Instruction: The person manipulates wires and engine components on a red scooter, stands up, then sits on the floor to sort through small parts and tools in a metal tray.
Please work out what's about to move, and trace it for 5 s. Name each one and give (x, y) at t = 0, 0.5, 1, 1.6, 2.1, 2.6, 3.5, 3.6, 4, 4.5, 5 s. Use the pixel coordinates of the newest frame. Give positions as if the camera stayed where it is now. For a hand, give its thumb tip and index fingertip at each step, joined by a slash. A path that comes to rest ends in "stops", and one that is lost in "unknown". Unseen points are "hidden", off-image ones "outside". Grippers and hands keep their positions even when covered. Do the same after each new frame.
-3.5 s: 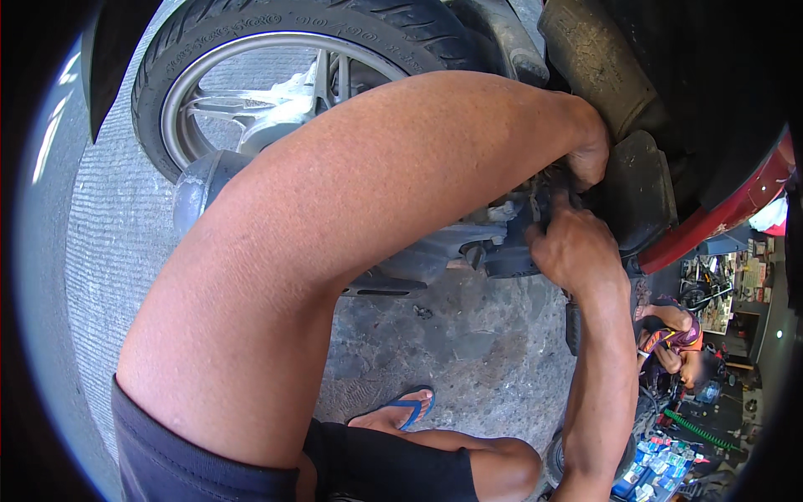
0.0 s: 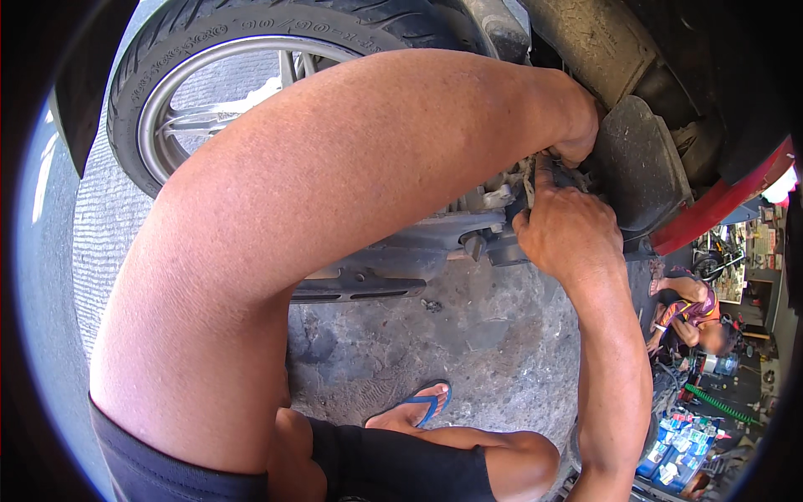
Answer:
right hand: (530, 217)/(550, 164) (526, 219)/(545, 173) (530, 215)/(558, 175) (529, 215)/(553, 161) (531, 216)/(556, 160) (543, 197)/(563, 161) (564, 233)/(559, 203) (577, 235)/(570, 214) (575, 227)/(570, 214) (571, 230)/(568, 216) (564, 232)/(559, 208)

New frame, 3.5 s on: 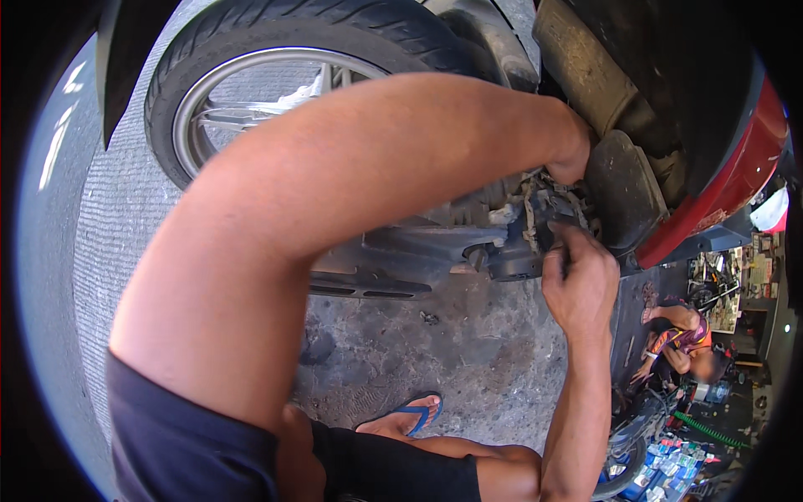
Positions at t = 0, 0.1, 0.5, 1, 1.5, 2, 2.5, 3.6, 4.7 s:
left hand: (569, 171)/(571, 168) (575, 174)/(580, 172) (571, 172)/(586, 166) (553, 163)/(570, 156) (548, 161)/(550, 161) (561, 180)/(587, 177) (565, 179)/(579, 178) (575, 186)/(579, 168) (562, 175)/(576, 167)

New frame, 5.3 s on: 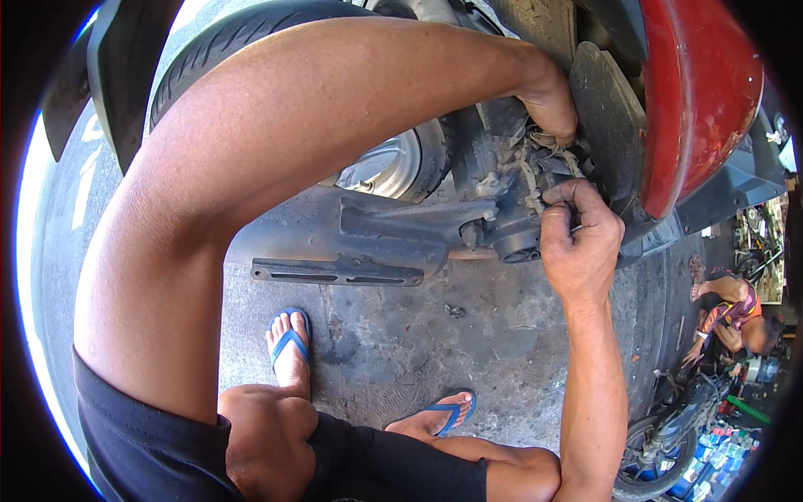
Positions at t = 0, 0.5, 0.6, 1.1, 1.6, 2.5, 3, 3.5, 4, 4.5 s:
left hand: (560, 143)/(574, 130) (577, 140)/(586, 123) (583, 144)/(592, 125) (551, 156)/(556, 129) (548, 163)/(559, 133) (580, 163)/(575, 139) (581, 154)/(594, 141) (591, 162)/(601, 146) (578, 145)/(584, 133) (578, 156)/(586, 140)
right hand: (563, 204)/(555, 195) (566, 203)/(558, 197) (565, 202)/(558, 196) (568, 207)/(561, 197) (569, 208)/(563, 198) (504, 201)/(546, 185) (524, 176)/(537, 183) (514, 192)/(545, 184) (521, 204)/(539, 198) (522, 210)/(539, 198)

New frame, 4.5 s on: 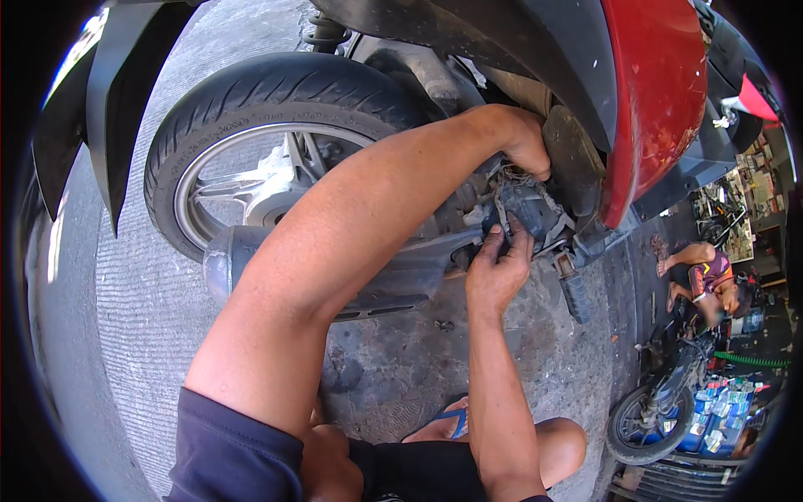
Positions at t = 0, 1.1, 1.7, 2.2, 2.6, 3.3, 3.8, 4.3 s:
left hand: (538, 175)/(543, 158) (551, 182)/(570, 162) (508, 158)/(502, 151) (499, 157)/(503, 154) (490, 157)/(496, 151) (466, 172)/(489, 148) (436, 168)/(454, 151) (500, 170)/(507, 145)
right hand: (497, 229)/(510, 217) (495, 208)/(508, 205) (493, 231)/(508, 208) (464, 260)/(482, 216) (508, 372)/(506, 350) (480, 364)/(485, 354) (480, 325)/(482, 323) (525, 398)/(521, 401)

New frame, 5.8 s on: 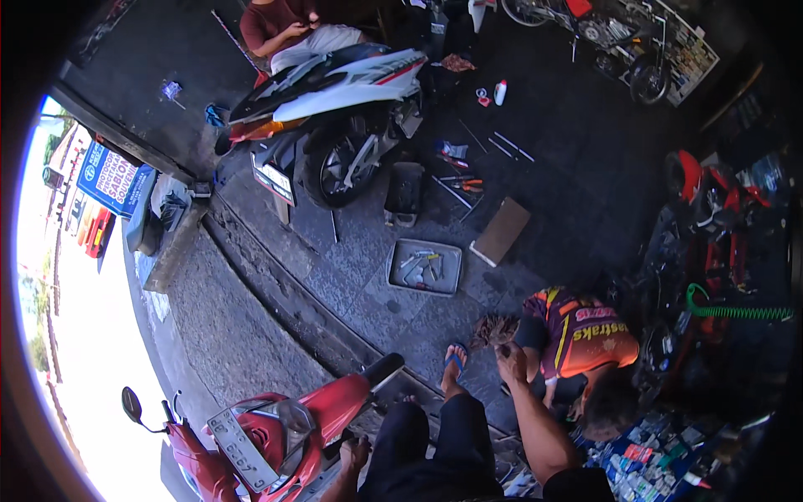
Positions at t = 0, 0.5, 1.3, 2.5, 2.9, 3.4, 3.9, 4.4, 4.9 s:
slim T-handle wrench: (335, 226) (335, 226) (335, 226) (367, 265) (416, 262) (414, 253) (416, 261) (409, 268) (398, 270)
large T-handle socket wrench: (452, 192) (452, 192) (452, 192) (452, 192) (452, 192) (464, 191) (468, 192) (406, 231) (463, 115)
orange-handled pliers: (468, 184) (468, 184) (468, 184) (468, 184) (468, 184) (468, 184) (470, 211) hidden hidden
left hand: (366, 438)/(368, 444) (369, 352)/(372, 359) (338, 331)/(341, 335) (365, 304)/(364, 306) (398, 295)/(396, 292) (393, 271)/(387, 267) (393, 277)/(388, 285) (391, 281)/(388, 287) (384, 286)/(387, 282)
right hand: (499, 348)/(501, 354) (544, 319)/(541, 319) (528, 286)/(526, 285) (465, 199)/(466, 177) (471, 200)/(472, 188) (475, 202)/(480, 194) (469, 200)/(474, 198) (420, 246)/(420, 242) (426, 252)/(423, 243)

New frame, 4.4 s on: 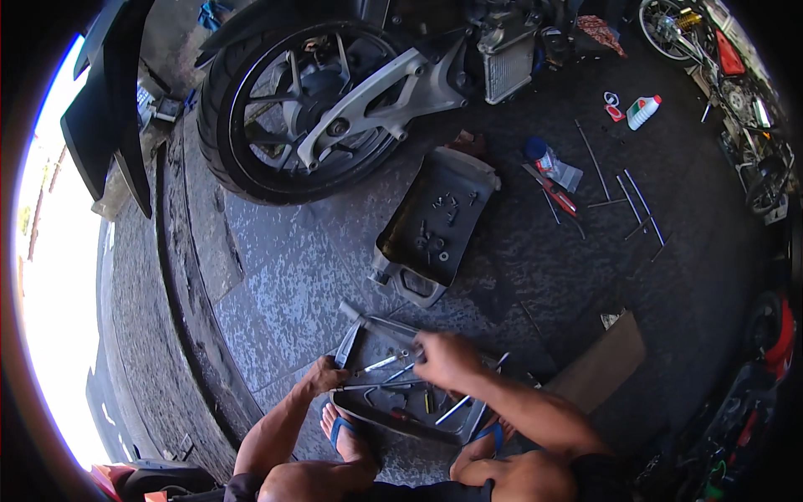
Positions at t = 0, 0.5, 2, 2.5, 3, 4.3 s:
metal tool tray: (408, 383) (394, 377) (547, 205) (509, 230) (569, 216) (634, 184)
slim T-handle wrench: (383, 387) (359, 394) (574, 158) (529, 226) (588, 170) hidden
large T-handle socket wrench: (399, 335) (643, 107) (643, 107) (643, 107) (643, 107) hidden
bunch of T-handle wrenches: (630, 202) (630, 202) (630, 220) (587, 186) (643, 236) (634, 171)
left hand: (347, 372)/(339, 376) (328, 384)/(337, 377) (476, 214)/(478, 208) (432, 268)/(416, 260) (501, 223)/(506, 225) (552, 251)/(550, 242)
right hand: (421, 360)/(425, 347) (429, 392)/(429, 368) (628, 236)/(631, 229) (592, 194)/(594, 186) (649, 247)/(652, 240) (627, 179)/(623, 172)

